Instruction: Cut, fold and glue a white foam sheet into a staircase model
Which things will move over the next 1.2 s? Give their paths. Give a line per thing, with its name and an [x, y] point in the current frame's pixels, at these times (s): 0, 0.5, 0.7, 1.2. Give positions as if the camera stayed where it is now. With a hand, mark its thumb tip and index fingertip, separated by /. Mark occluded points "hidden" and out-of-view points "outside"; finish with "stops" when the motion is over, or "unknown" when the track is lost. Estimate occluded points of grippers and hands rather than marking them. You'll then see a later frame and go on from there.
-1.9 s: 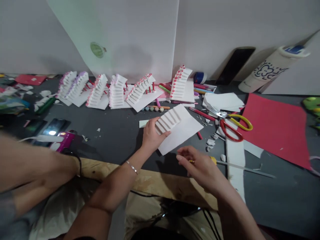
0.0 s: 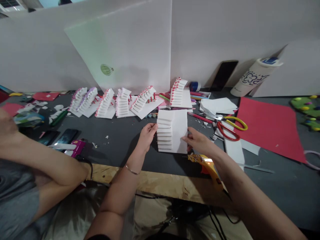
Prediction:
white foam staircase model: [172, 131] [168, 136] stops
right hand: [182, 138]/[182, 136] [189, 133]/[185, 129] [186, 130]/[182, 130] [201, 133]/[203, 136]

